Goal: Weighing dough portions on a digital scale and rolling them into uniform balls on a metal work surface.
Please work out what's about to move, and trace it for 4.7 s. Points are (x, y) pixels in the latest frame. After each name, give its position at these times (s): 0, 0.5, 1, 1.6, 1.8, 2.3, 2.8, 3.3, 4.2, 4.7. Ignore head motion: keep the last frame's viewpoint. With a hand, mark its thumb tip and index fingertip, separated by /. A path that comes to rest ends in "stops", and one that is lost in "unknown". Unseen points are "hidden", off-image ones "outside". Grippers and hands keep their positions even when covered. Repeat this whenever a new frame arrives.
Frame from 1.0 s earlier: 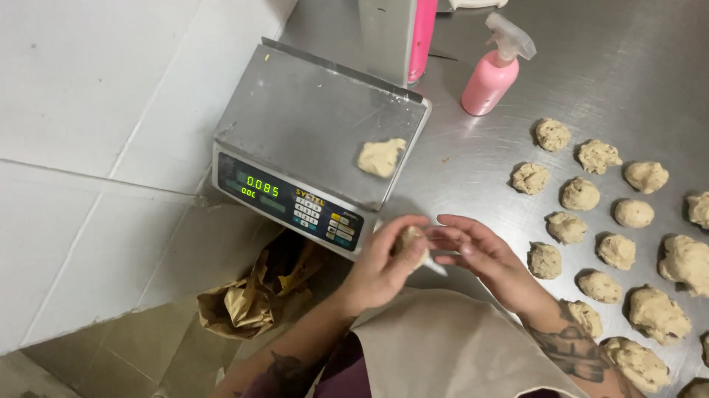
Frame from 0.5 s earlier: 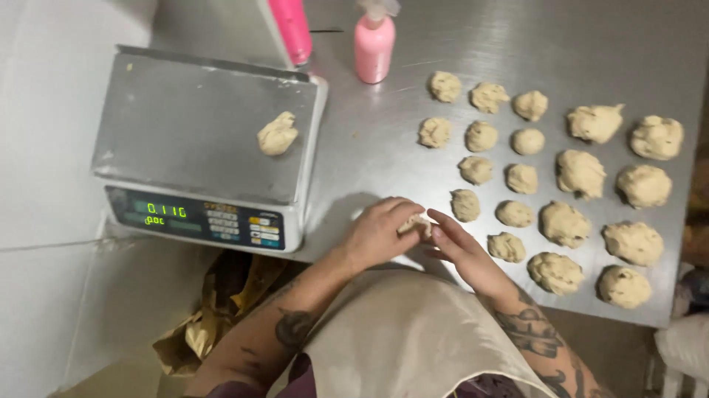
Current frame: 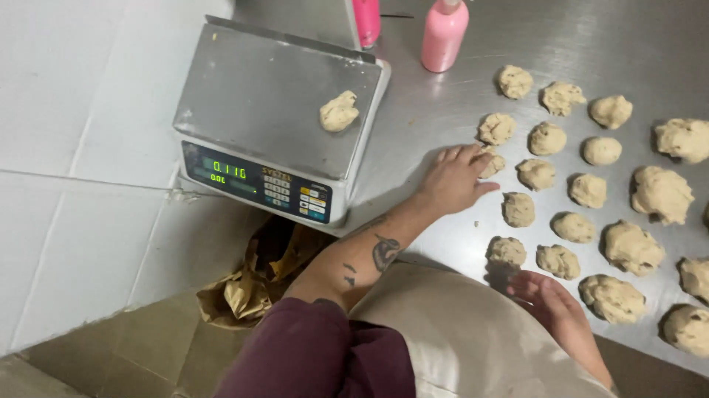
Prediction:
smooth pale dough portion: (339, 112) (339, 112) (385, 164) (415, 220) (420, 233) (320, 139) (320, 139) (320, 139) (337, 167) (346, 182)
small dough scrap: hidden hidden hidden hidden hidden (398, 229) (458, 250) (477, 277) hidden hidden
left hand: (497, 187)/(491, 156) (405, 192)/(410, 179) (379, 158)/(385, 144) (435, 176)/(405, 194) (410, 186)/(386, 207) (395, 249)/(395, 225) (397, 243)/(410, 223) (381, 240)/(389, 231) (401, 208)/(389, 220) (299, 200)/(315, 233)
right hand: (544, 279)/(519, 275) (465, 239)/(463, 219) (468, 234)/(465, 225) (406, 235)/(424, 242) (401, 252)/(407, 240) (386, 209)/(376, 186) (459, 250)/(454, 243) (470, 237)/(465, 267) (374, 240)/(373, 182) (319, 212)/(317, 169)

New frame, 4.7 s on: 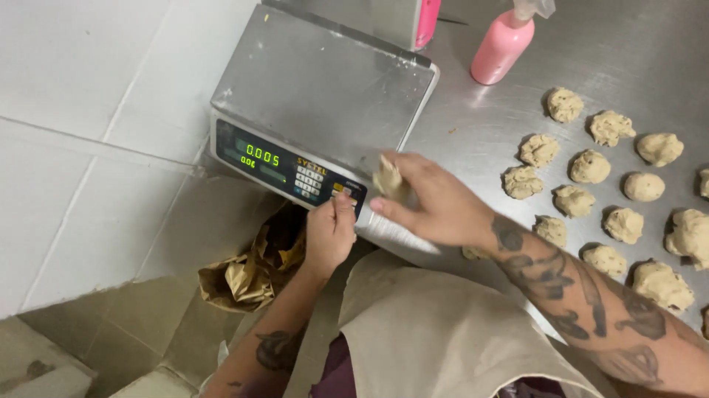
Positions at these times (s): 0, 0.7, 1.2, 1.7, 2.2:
smooth pale dough portion: (389, 180) (368, 109) stops
small dough scrap: hidden (467, 247) (534, 272) (498, 284) (603, 281)
left hand: (342, 193)/(351, 228) (447, 242)/(460, 231) (466, 237)/(472, 237) (493, 280)/(505, 267) (344, 181)/(368, 159)
right hand: (372, 210)/(373, 165) (456, 276)/(455, 246) (549, 259)/(514, 253) (488, 271)/(466, 273) (609, 265)/(587, 290)

